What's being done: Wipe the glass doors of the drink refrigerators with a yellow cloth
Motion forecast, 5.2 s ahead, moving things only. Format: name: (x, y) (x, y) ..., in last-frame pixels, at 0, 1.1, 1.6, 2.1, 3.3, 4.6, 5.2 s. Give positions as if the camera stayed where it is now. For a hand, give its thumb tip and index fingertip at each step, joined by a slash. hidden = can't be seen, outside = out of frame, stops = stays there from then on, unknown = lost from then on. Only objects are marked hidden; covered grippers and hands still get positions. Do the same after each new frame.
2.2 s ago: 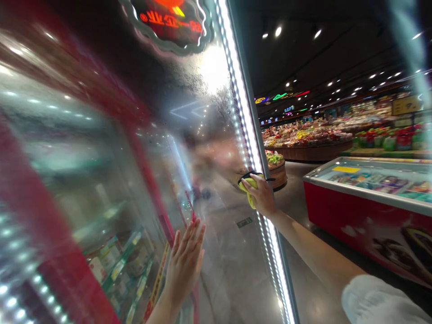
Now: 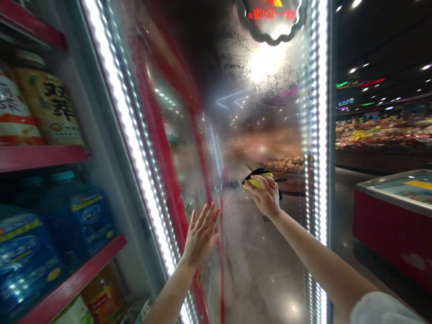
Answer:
yellow and black cloth: (260, 181) (219, 182) (206, 187) (187, 192) (204, 185) (266, 173) (279, 158)
glass refrigerator door with LED strips: (240, 193) (238, 197) (239, 198) (239, 196) (238, 194) (242, 190) (235, 183)
left hand: (216, 230)/(219, 210) (213, 239)/(214, 216) (194, 244)/(195, 221) (196, 242)/(194, 221) (193, 243)/(194, 222) (236, 209)/(235, 184) (247, 203)/(251, 181)
right hand: (250, 186)/(243, 181) (207, 192)/(198, 187) (195, 197)/(186, 195) (174, 208)/(170, 208) (191, 192)/(179, 185) (256, 176)/(249, 169) (271, 165)/(264, 157)

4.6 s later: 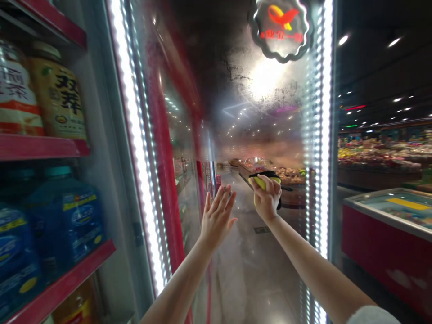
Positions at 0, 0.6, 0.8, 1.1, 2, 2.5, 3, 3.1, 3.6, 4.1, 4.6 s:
yellow and black cloth: (265, 182) (278, 168) (288, 172) (296, 167) (298, 152) (297, 151) (289, 151) (280, 156) (272, 161) (257, 162) (241, 160)
glass refrigerator door with LED strips: (242, 198) (234, 191) (232, 188) (230, 181) (233, 173) (234, 177) (233, 183) (233, 184) (229, 189) (232, 197) (232, 199)
left hand: (234, 217)/(236, 191) (245, 212)/(252, 189) (249, 211)/(255, 188) (258, 208)/(263, 186) (264, 201)/(270, 181) (261, 199)/(268, 179) (249, 202)/(255, 181) (249, 202)/(254, 181) (227, 201)/(232, 182) (210, 211)/(213, 191) (212, 221)/(209, 195)
right hand: (255, 184)/(249, 177) (271, 175)/(264, 167) (281, 174)/(279, 162) (288, 170)/(285, 160) (295, 153)/(290, 143) (294, 153)/(289, 143) (281, 154)/(278, 146) (273, 161)/(269, 154) (263, 166)/(258, 160) (246, 167)/(239, 163) (228, 166)/(222, 162)

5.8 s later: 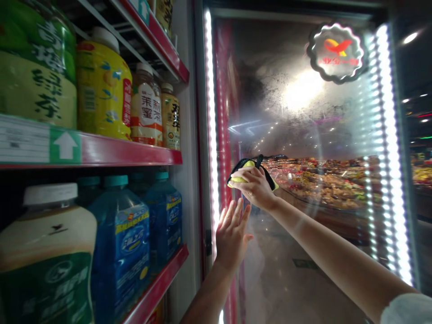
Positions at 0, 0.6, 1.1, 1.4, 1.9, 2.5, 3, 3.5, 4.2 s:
yellow and black cloth: (250, 173) (246, 149) (255, 154) (259, 155) (294, 155) (317, 161) (337, 160) (357, 155) (370, 159)
glass refrigerator door with LED strips: (290, 221) (293, 217) (285, 221) (283, 224) (282, 222) (287, 214) (288, 205) (287, 194) (291, 188)
left hand: (247, 233)/(250, 205) (249, 236)/(250, 207) (246, 236)/(248, 206) (242, 233)/(248, 205) (239, 229)/(247, 205) (255, 218)/(267, 201) (284, 211)/(300, 195) (299, 211)/(316, 196) (310, 204)/(327, 187)
right hand: (233, 182)/(226, 184) (230, 164)/(226, 164) (238, 165)/(231, 163) (245, 165)/(238, 163) (279, 161)/(272, 154) (305, 161)/(297, 153) (327, 160)/(319, 152) (347, 158)/(341, 144) (364, 157)/(361, 142)

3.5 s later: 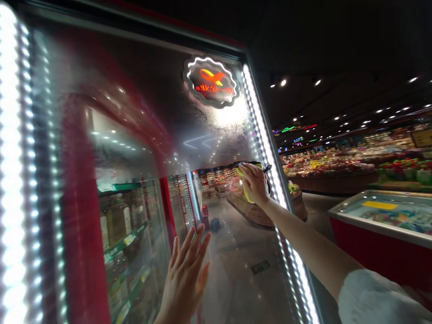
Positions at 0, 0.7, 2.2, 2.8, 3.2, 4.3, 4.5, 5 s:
yellow and black cloth: (250, 177) (262, 178) (234, 167) (182, 180) (167, 170) (187, 128) (209, 128) (265, 137)
glass refrigerator door with LED strips: (182, 243) (184, 234) (195, 261) (190, 279) (197, 280) (186, 247) (188, 242) (187, 251)
left hand: (202, 258)/(210, 237) (212, 244)/(219, 223) (171, 233)/(176, 208) (149, 257)/(153, 231) (127, 276)/(139, 244) (141, 272)/(146, 250) (160, 264)/(168, 240) (154, 258)/(160, 234)
right hand: (245, 181)/(238, 169) (258, 176)/(253, 165) (225, 170)/(216, 160) (173, 188)/(161, 177) (150, 179)/(142, 170) (175, 134)/(167, 124) (197, 128)/(186, 120) (254, 134)/(252, 123)

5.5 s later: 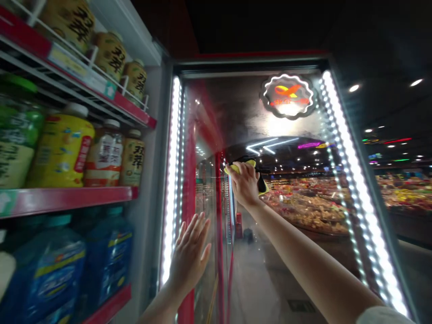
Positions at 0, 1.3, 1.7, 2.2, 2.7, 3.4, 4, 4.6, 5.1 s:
yellow and black cloth: (246, 170) (257, 128) (314, 127) (330, 146) (326, 144) (283, 150) (271, 160) (260, 150) (236, 151)
glass refrigerator door with LED strips: (263, 257) (254, 229) (252, 218) (254, 212) (261, 215) (255, 224) (254, 237) (256, 242) (253, 245)
left hand: (203, 241)/(210, 220) (223, 205)/(226, 187) (249, 200)/(255, 183) (266, 195)/(277, 179) (267, 187)/(277, 170) (250, 192)/(259, 174) (232, 202)/(238, 183) (218, 205)/(221, 185) (205, 199)/(201, 181)
right hand: (232, 177)/(223, 168) (245, 129)/(239, 124) (305, 123)/(299, 119) (324, 147)/(313, 140) (315, 150)/(305, 144) (281, 155)/(272, 148) (266, 164)/(255, 158) (251, 155)/(243, 144) (228, 157)/(219, 148)

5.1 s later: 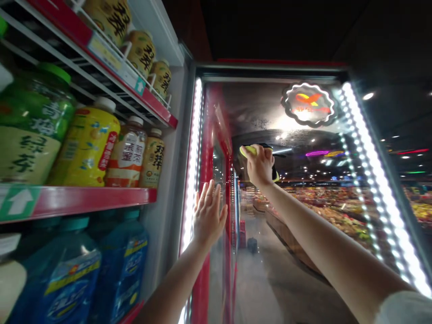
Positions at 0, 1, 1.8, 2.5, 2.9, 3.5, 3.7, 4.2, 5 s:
yellow and black cloth: (257, 154) (218, 142) (248, 138) (305, 118) (329, 104) (376, 106) (389, 134) (401, 196) outside
glass refrigerator door with LED strips: (283, 261) (276, 247) (283, 250) (297, 245) (298, 240) (295, 235) (300, 240) (302, 248) (286, 245)
left hand: (223, 204)/(221, 183) (221, 209)/(219, 187) (233, 195)/(232, 173) (271, 198)/(274, 173) (292, 199)/(297, 172) (330, 205)/(343, 177) (341, 208)/(357, 180) (351, 224)/(367, 195) (431, 246)/outside
right hand: (248, 160)/(239, 150) (208, 150)/(202, 149) (237, 137)/(231, 128) (292, 121)/(283, 111) (319, 113)/(308, 100) (369, 114)/(354, 101) (380, 145)/(364, 130) (395, 209)/(368, 188) outside/(428, 178)

